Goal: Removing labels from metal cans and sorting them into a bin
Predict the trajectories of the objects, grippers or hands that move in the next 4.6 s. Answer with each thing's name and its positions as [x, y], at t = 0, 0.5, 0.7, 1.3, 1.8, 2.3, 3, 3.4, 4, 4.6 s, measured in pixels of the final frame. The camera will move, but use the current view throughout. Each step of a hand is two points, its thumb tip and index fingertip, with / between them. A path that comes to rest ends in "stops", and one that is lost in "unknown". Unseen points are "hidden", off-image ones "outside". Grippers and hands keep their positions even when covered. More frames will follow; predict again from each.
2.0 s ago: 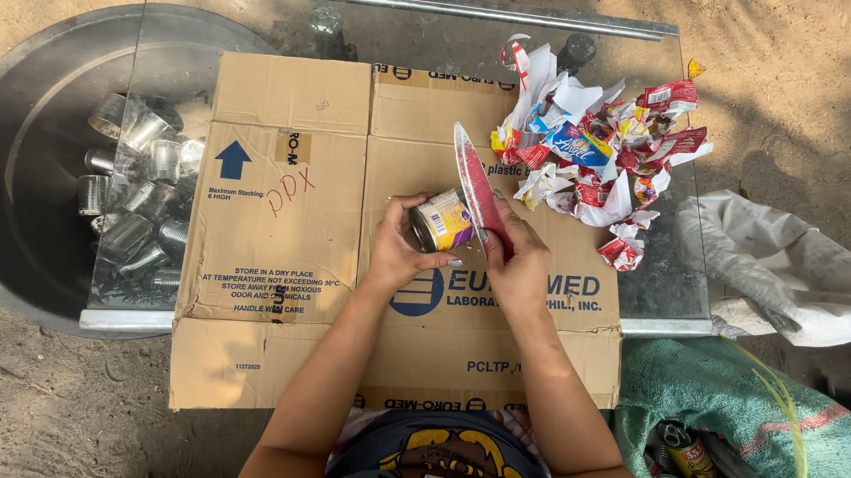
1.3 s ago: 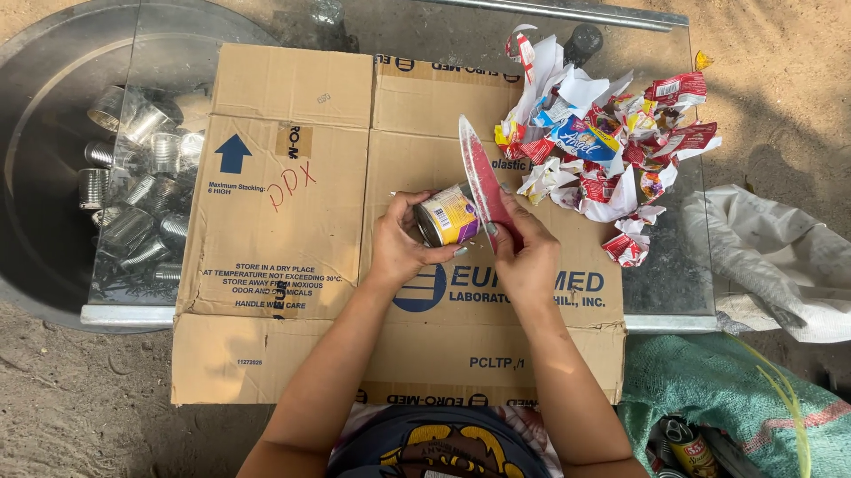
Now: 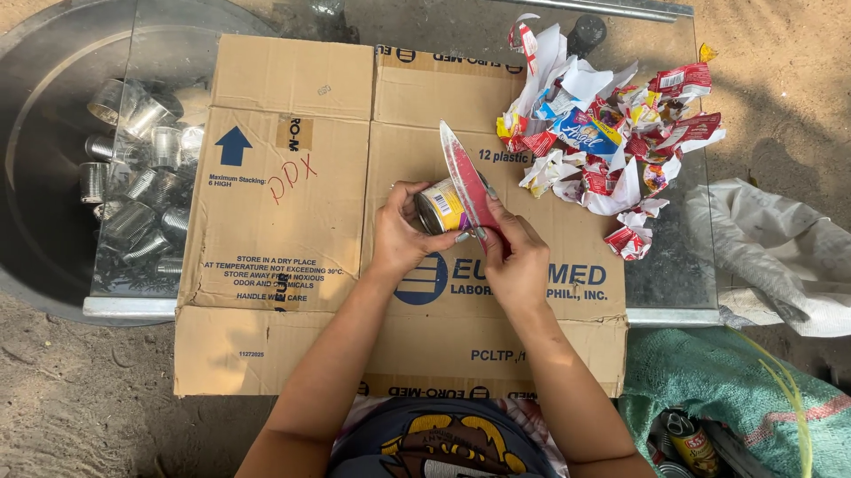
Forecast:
red kitchen knife: [485, 219] [498, 214] [502, 212] [516, 205] [511, 204] [485, 219] [505, 203] [505, 208] [498, 210] [498, 214]
left hand: [464, 240]/[428, 188] [463, 247]/[428, 192] [464, 247]/[429, 192] [464, 247]/[430, 191] [462, 250]/[430, 192] [463, 248]/[430, 190] [459, 230]/[443, 173] [459, 241]/[441, 173] [459, 239]/[433, 176] [458, 241]/[426, 184]
right hand: [490, 220]/[493, 189] [493, 220]/[496, 184] [501, 216]/[503, 182] [518, 209]/[524, 178] [501, 214]/[502, 181] [494, 219]/[494, 188] [490, 214]/[507, 177] [496, 210]/[506, 177] [500, 210]/[505, 179] [498, 220]/[504, 190]

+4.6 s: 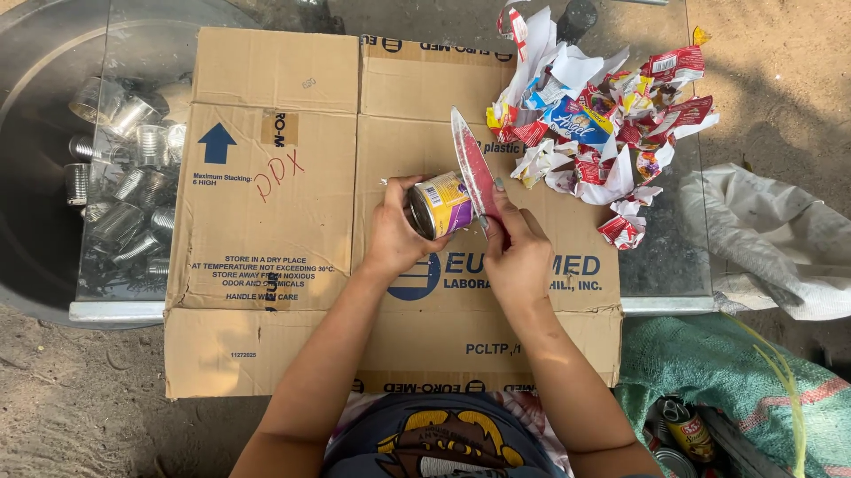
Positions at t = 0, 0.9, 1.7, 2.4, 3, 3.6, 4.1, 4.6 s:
small metal can: [441, 206] [452, 203] [440, 231] [428, 236] [426, 229] [420, 229] [432, 218] [432, 216]
red kitchen knife: [489, 210] [521, 219] [501, 237] [513, 249] stops
yellow and purple paper label: [445, 206] [451, 203] [439, 229] [430, 233] [427, 227] [427, 226] [434, 222] [444, 230]
left hand: [451, 238]/[418, 181] [437, 235]/[434, 179] [412, 262]/[443, 185] [432, 239]/[422, 177] [423, 224]/[419, 180] [423, 227]/[414, 177] [425, 229]/[415, 173] [439, 239]/[418, 173]
right hand: [490, 216]/[495, 185] [518, 221]/[530, 190] [486, 201]/[479, 186] [467, 199]/[458, 202] [464, 206]/[454, 217] [471, 210]/[460, 229] [467, 212]/[462, 227] [445, 218]/[462, 220]

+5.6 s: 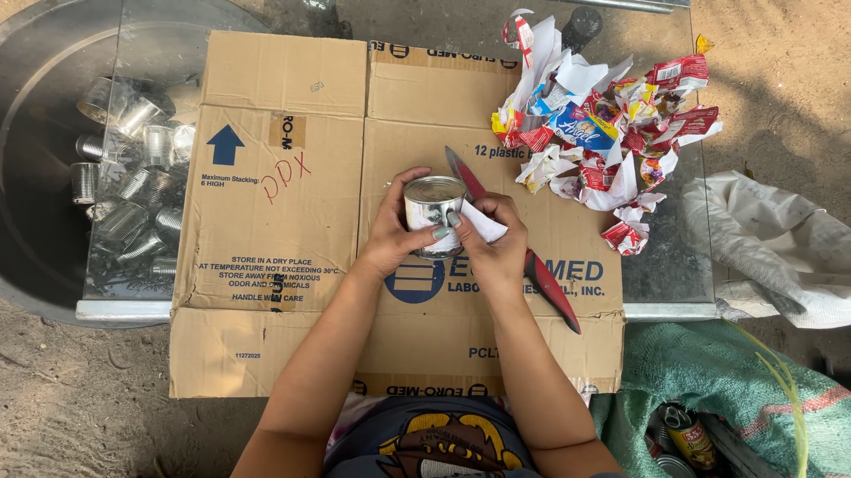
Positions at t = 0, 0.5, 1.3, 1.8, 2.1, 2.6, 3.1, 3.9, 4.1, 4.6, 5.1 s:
yellow and purple paper label: [476, 223] [490, 219] [506, 226] [507, 220] [510, 225] [518, 218] [524, 204] [539, 211] [531, 209] [549, 209] [574, 219]
left hand: [445, 235]/[428, 169] [443, 230]/[431, 184] [449, 238]/[434, 181] [446, 231]/[433, 177] [445, 227]/[433, 174] [441, 228]/[432, 167] [427, 211]/[427, 180] [427, 208]/[435, 180] [433, 213]/[433, 171] [441, 218]/[432, 163] [445, 227]/[430, 163]
right hand: [454, 214]/[473, 212] [472, 208]/[481, 216] [480, 210]/[486, 213] [477, 215]/[490, 205] [469, 217]/[482, 203] [474, 218]/[491, 201] [487, 211]/[495, 201] [484, 209]/[499, 199] [494, 210]/[507, 199] [478, 219]/[488, 206] [491, 219]/[495, 208]

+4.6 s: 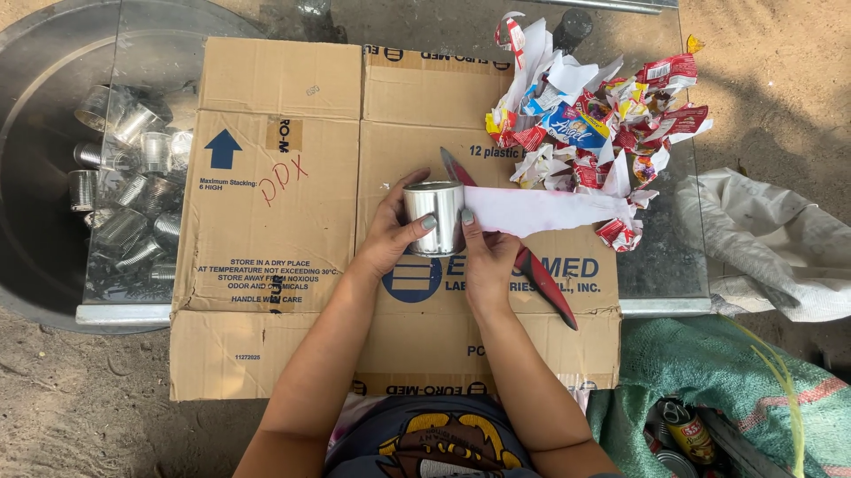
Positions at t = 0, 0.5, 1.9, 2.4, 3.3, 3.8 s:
small metal can: [433, 218] [430, 220] [425, 201] [401, 180] [414, 183] [414, 182]
yellow and purple paper label: [540, 210] [564, 219] [454, 248] [536, 225] [528, 220] [661, 138]
left hand: [433, 220]/[424, 166] [438, 229]/[422, 167] [410, 204]/[410, 171] [360, 167]/[412, 166] [384, 187]/[405, 175] [389, 188]/[412, 174]
right hand: [471, 220]/[480, 208] [483, 221]/[487, 210] [493, 218]/[494, 210] [559, 228]/[592, 179] [545, 214]/[529, 205] [716, 91]/[677, 128]

